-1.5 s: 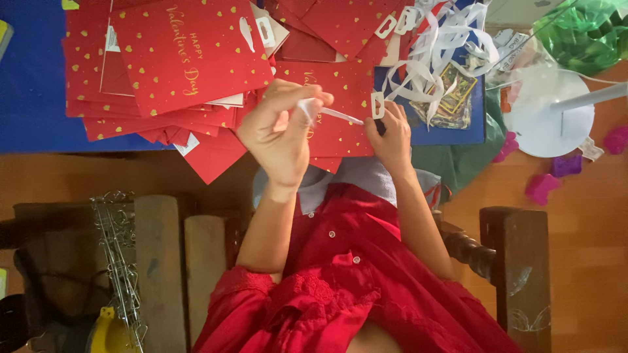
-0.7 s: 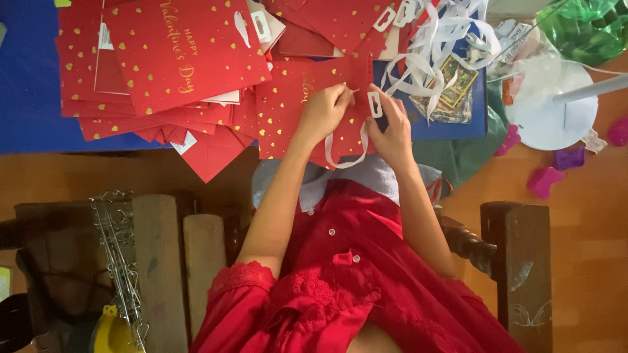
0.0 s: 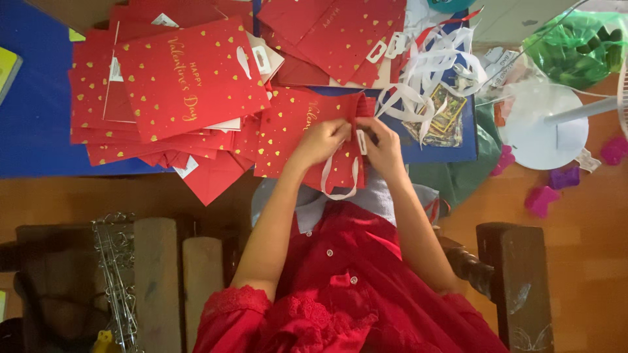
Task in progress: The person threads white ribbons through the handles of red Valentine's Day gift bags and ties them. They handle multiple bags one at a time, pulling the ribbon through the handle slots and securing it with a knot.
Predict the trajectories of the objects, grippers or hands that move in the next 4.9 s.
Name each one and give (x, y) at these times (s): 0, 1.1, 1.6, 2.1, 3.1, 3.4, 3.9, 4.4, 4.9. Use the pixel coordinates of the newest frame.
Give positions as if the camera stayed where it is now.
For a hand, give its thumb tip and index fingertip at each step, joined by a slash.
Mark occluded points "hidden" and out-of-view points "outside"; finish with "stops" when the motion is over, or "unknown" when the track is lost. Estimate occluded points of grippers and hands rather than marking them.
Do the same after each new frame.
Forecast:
white ribbon: (336, 194) (339, 187) (336, 184) (336, 177) (341, 161) (342, 156) (352, 141) (349, 139) (366, 121)
left hand: (349, 126)/(345, 136) (362, 120)/(346, 126) (353, 119)/(346, 130) (353, 119)/(346, 129) stops
right hand: (360, 133)/(359, 121) (363, 132)/(361, 127) (358, 134)/(360, 121) (356, 132)/(358, 121) (366, 125)/(366, 121) (357, 132)/(362, 110) (368, 127)/(366, 122) (365, 126)/(367, 123) (385, 116)/(378, 106)

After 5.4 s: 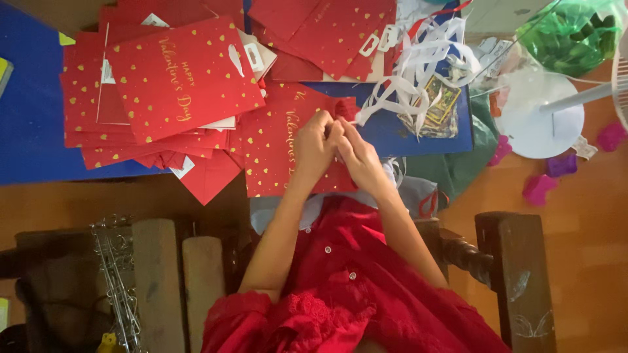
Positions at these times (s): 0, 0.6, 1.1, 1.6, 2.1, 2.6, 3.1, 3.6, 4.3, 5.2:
red Valentine's gift bag: (297, 140) (322, 141) (316, 135) (321, 134) (317, 122) (297, 126) stops
white ribbon: (357, 135) (351, 162) (350, 155) (380, 155) hidden hidden hidden hidden hidden hidden
white ribbon: hidden hidden hidden hidden hidden hidden (389, 99) (390, 126) (393, 126) (397, 125)
left hand: (337, 122)/(328, 131) (350, 128)/(335, 141) (339, 122)/(329, 136) (356, 134)/(346, 142) (345, 160)/(337, 159) (352, 147)/(337, 128) (335, 133)/(332, 131) (332, 133)/(323, 140) (333, 143)/(326, 144) (341, 147)/(335, 146)
right hand: (341, 139)/(340, 120) (361, 157)/(355, 143) (350, 172)/(358, 135) (366, 161)/(368, 150) (374, 152)/(355, 140) (403, 118)/(404, 104) (420, 83)/(419, 79) (340, 130)/(344, 118) (343, 146)/(341, 141) (347, 147)/(346, 144)

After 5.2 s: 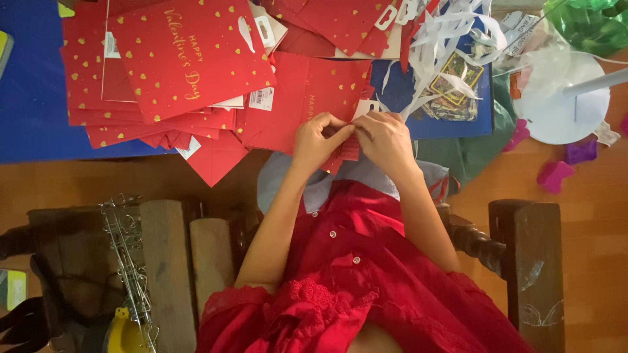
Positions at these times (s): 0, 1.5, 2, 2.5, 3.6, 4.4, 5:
white ribbon: (412, 106) (320, 110) (324, 108) (331, 100) (325, 139) (327, 116) (342, 121)
left hand: (351, 129)/(345, 127) (323, 106)/(325, 107) (329, 110)/(329, 110) (338, 115)/(341, 114) (316, 139)/(319, 147) (297, 93)/(303, 80) (327, 101)/(329, 86)
right hand: (358, 129)/(356, 125) (355, 127)/(358, 122) (356, 126)/(358, 120) (360, 125)/(362, 119) (364, 118)/(368, 109) stops

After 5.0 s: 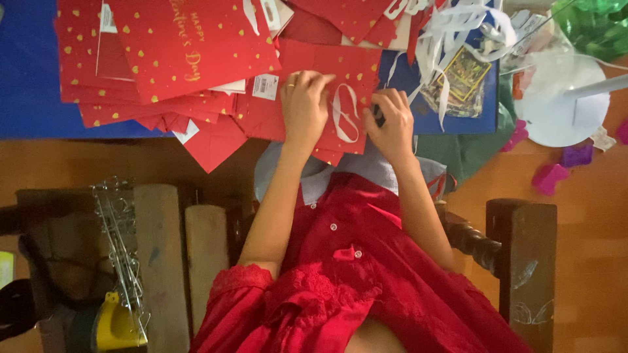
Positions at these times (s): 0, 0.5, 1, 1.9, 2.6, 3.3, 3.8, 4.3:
white ribbon: (344, 113) (351, 119) (350, 118) (334, 162) (334, 143) (335, 139) (329, 136) (340, 119)
left hand: (329, 91)/(333, 75) (344, 99)/(334, 100) (354, 121)/(339, 107) (355, 134)/(359, 136) (352, 86)/(348, 87) (354, 85)/(354, 84) (357, 86)/(354, 78) (368, 88)/(353, 86)
right hand: (367, 110)/(372, 102) (365, 112)/(370, 101) (365, 110)/(370, 100) (366, 110)/(370, 101) (367, 111)/(370, 85) (368, 89)/(367, 78) (373, 88)/(374, 83) (372, 90)/(372, 84)

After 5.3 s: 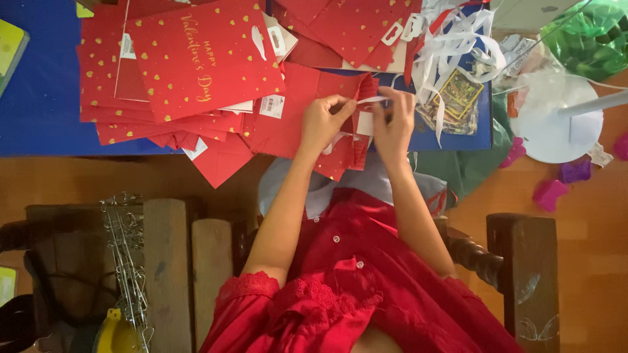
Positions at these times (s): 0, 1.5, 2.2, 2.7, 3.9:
red Valentine's gift bag: (308, 116) (309, 118) (310, 118) (310, 118) (327, 114)
white ribbon: (365, 101) (378, 100) (379, 105) (375, 103) hidden
left hand: (355, 102)/(351, 104) (360, 108)/(356, 110) (360, 109)/(354, 108) (358, 108)/(353, 109) (357, 104)/(359, 69)
right hand: (377, 106)/(380, 95) (385, 105)/(389, 90) (379, 104)/(383, 97) (385, 102)/(385, 100) (369, 144)/(360, 132)

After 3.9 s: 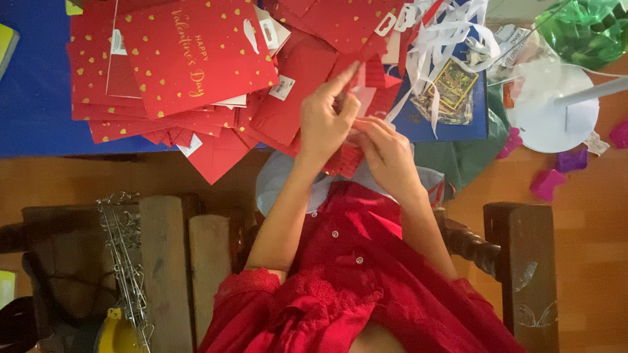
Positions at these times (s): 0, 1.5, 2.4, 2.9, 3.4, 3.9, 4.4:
red Valentine's gift bag: (319, 103) (355, 67) (193, 45) stops
white ribbon: hidden (420, 95) (252, 48) stops
red Valentine's gift bag: (351, 20) (351, 20) (351, 20) (351, 16) (334, 45) (322, 87) (322, 84)
left hand: (351, 96)/(353, 61) (362, 113)/(379, 108) (342, 116)/(344, 110) (288, 82)/(291, 72) (295, 95)/(296, 81) (364, 109)/(367, 102) (378, 126)/(361, 92)
right hand: (365, 136)/(355, 124) (423, 106)/(439, 87) (344, 52)/(356, 21) (357, 36)/(349, 24) (392, 106)/(380, 98) (388, 126)/(379, 125) (387, 119)/(386, 117)

